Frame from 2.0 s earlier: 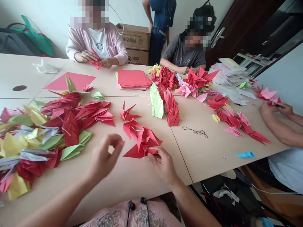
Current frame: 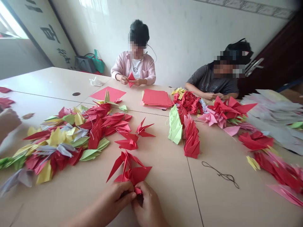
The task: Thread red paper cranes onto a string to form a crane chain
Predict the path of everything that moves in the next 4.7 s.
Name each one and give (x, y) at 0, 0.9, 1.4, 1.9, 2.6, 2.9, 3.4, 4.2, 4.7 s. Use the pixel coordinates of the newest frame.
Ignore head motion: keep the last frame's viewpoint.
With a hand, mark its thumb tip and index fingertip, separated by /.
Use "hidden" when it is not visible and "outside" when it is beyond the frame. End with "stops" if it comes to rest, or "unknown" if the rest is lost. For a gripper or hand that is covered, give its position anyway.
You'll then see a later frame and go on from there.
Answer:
string of red paper cranes: (131, 154) (132, 158) (136, 169) (113, 170) (130, 164) (131, 166) (133, 165) (144, 160) (134, 162)
left hand: (138, 192)/(131, 202) (126, 198)/(121, 208) (108, 205)/(101, 218) (76, 167)/(76, 173) (96, 159)/(94, 161) (97, 158)/(97, 162) (101, 158)/(99, 164) (98, 161)/(95, 167) (91, 157)/(93, 159)
right hand: (136, 195)/(134, 196) (143, 166)/(142, 156) (154, 170)/(154, 176) (149, 147)/(151, 145) (167, 168)/(170, 157) (155, 161)/(154, 156) (139, 163)/(135, 151) (116, 176)/(114, 162) (173, 167)/(175, 163)

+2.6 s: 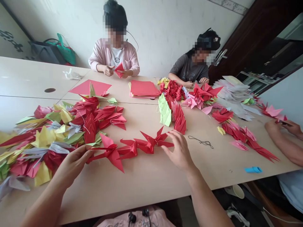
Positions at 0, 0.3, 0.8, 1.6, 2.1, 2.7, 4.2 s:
string of red paper cranes: (132, 148) (132, 149) (134, 148) (143, 142) (135, 144) (135, 151) (154, 145)
left hand: (98, 149)/(95, 153) (98, 149)/(97, 153) (102, 148)/(100, 154) (100, 150)/(97, 157) (92, 147)/(94, 150) (95, 148)/(96, 147) (95, 151)/(96, 154)
right hand: (163, 144)/(164, 135) (153, 141)/(151, 138) (139, 145)/(134, 135) (120, 160)/(115, 149) (168, 142)/(169, 139) (153, 147)/(153, 141) (136, 148)/(129, 152)

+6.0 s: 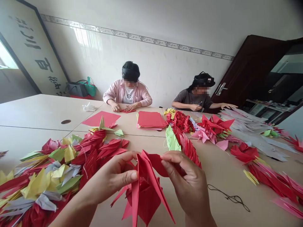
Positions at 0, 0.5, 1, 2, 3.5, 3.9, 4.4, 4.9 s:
string of red paper cranes: (144, 186) (143, 188) (145, 185) (165, 172) (145, 187) outside outside (145, 211)
left hand: (142, 173)/(147, 164) (137, 163)/(139, 162) (148, 173)/(144, 181) (161, 214)/(162, 186) (150, 164)/(147, 161) (159, 218)/(157, 197) (147, 195)/(146, 189) (141, 189)/(139, 194)
right hand: (163, 161)/(160, 160) (169, 226)/(157, 154) (152, 171)/(146, 179) (173, 153)/(165, 163) (166, 157)/(157, 150) (166, 205)/(163, 207) (160, 210)/(156, 203) (157, 189)/(156, 192)

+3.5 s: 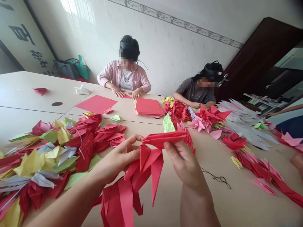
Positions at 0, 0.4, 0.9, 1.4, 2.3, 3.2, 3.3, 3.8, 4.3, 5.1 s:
string of red paper cranes: (142, 169) (134, 211) (138, 206) (141, 189) (140, 191) (140, 186) stops
left hand: (148, 148)/(145, 146) (155, 195)/(153, 178) (143, 176)/(143, 170) (138, 170)/(136, 175) (142, 177)/(137, 177) (131, 169)/(129, 173) (130, 169)/(129, 174) (129, 167)/(127, 171) (129, 165)/(127, 171) (129, 164)/(126, 170)
right hand: (165, 142)/(156, 135) (163, 185)/(159, 187) (155, 188)/(151, 182) (153, 171)/(151, 173) (154, 175)/(151, 172) (152, 175)/(152, 173) (152, 176)/(151, 173) (152, 176)/(152, 173) (152, 177)/(152, 173) (155, 179)/(154, 174)

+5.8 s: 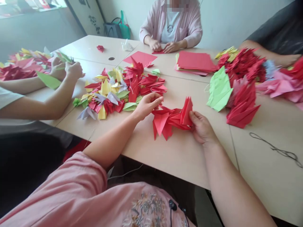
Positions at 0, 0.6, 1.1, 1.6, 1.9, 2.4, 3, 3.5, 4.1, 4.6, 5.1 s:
string of red paper cranes: (173, 119) (176, 115) (180, 116) (179, 118) (178, 118) (180, 118) (183, 119) (181, 117) (178, 111) (180, 114) (178, 114)
left hand: (165, 97)/(162, 101) (166, 100)/(164, 103) (173, 112)/(172, 111) (174, 116)/(172, 122) (172, 116)/(172, 119) (172, 115)/(171, 119) (175, 113)/(177, 114) (180, 114)/(178, 118) (169, 101)/(168, 110) (178, 107)/(174, 111) (171, 103)/(170, 111)
right hand: (189, 111)/(187, 114) (197, 104)/(189, 109) (201, 103)/(192, 106) (201, 104)/(193, 104) (200, 104)/(194, 104) (202, 102)/(196, 103) (202, 105)/(196, 104) (194, 109)/(192, 104) (194, 109)/(190, 106) (191, 111)/(186, 109) (193, 115)/(188, 112)

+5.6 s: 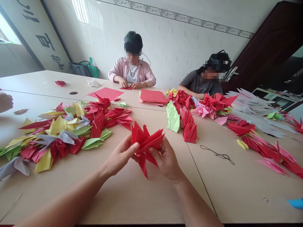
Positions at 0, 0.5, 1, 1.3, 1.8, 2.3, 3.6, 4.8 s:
left hand: (140, 142)/(144, 139) (139, 137)/(140, 144) (139, 138)/(142, 146) (147, 149)/(147, 145) (147, 151)/(147, 151) (145, 145)/(147, 149) (139, 140)/(138, 143) (134, 134)/(137, 134)
right hand: (150, 147)/(150, 144) (148, 152)/(142, 147) (149, 146)/(146, 146) (149, 145)/(153, 137) (145, 148)/(147, 148) (150, 144)/(149, 144) (165, 133)/(158, 135) (163, 139)/(158, 138)

